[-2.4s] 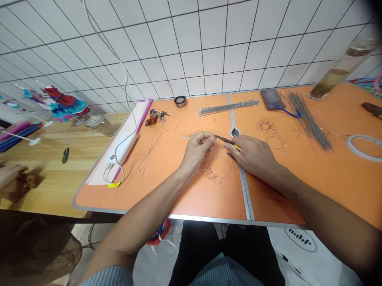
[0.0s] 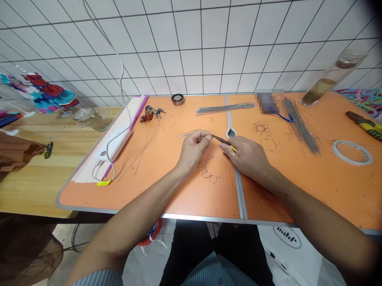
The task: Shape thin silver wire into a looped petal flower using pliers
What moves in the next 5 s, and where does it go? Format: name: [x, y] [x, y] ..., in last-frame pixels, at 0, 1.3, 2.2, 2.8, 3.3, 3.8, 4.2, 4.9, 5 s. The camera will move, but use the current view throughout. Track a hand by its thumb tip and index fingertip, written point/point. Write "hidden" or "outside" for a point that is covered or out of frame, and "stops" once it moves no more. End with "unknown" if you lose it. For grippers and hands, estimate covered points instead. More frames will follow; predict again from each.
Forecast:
right hand: [222, 144]/[229, 151] [223, 145]/[229, 152] [222, 146]/[228, 153] [222, 146]/[230, 155] [222, 146]/[229, 154] [223, 145]/[230, 154] [223, 144]/[231, 154] [223, 145]/[234, 156] [222, 145]/[235, 157]

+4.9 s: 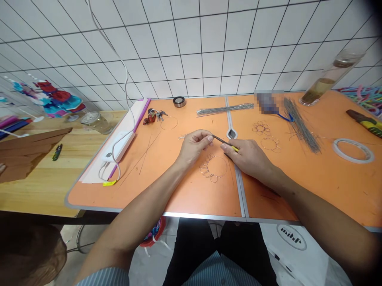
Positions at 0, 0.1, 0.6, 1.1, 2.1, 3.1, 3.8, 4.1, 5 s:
small yellow-handled pliers: [230, 145] [230, 145] [228, 147] [223, 151] [222, 152] [226, 145] [228, 146] [228, 143] [229, 142]
right hand: [223, 145]/[234, 156] [222, 145]/[235, 156] [221, 146]/[231, 160] [217, 148]/[228, 164] [217, 146]/[225, 164] [222, 139]/[220, 151] [222, 141]/[222, 154] [222, 141]/[224, 153] [223, 142]/[229, 154]

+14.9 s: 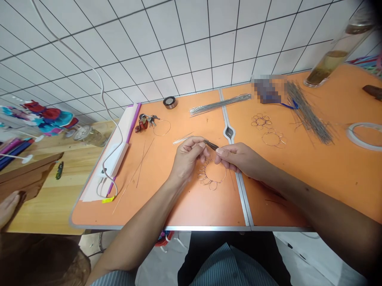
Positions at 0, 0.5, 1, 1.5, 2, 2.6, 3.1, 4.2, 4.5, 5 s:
small yellow-handled pliers: [218, 150] [219, 150] [218, 150] [219, 151] [220, 151] [222, 151] [226, 146] stops
right hand: [214, 150]/[218, 165] [215, 149]/[219, 164] [214, 150]/[219, 164] [215, 151]/[221, 165] [215, 151]/[222, 164] [218, 151]/[230, 160] [220, 146]/[228, 155] [220, 148]/[223, 154] [219, 148]/[224, 155] [219, 149]/[228, 157]

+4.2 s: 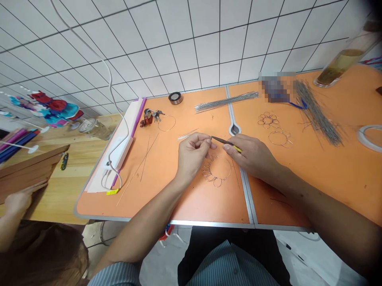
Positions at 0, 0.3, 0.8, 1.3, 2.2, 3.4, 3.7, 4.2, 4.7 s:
small yellow-handled pliers: [230, 144] [230, 144] [230, 145] [230, 146] [228, 144] [228, 146] [228, 146] [227, 145] [251, 133]
right hand: [226, 145]/[228, 151] [226, 145]/[229, 153] [226, 145]/[234, 154] [225, 146]/[236, 156] [224, 145]/[226, 155] [222, 145]/[227, 158] [222, 146]/[227, 159] [220, 146]/[225, 157] [248, 134]/[254, 138]

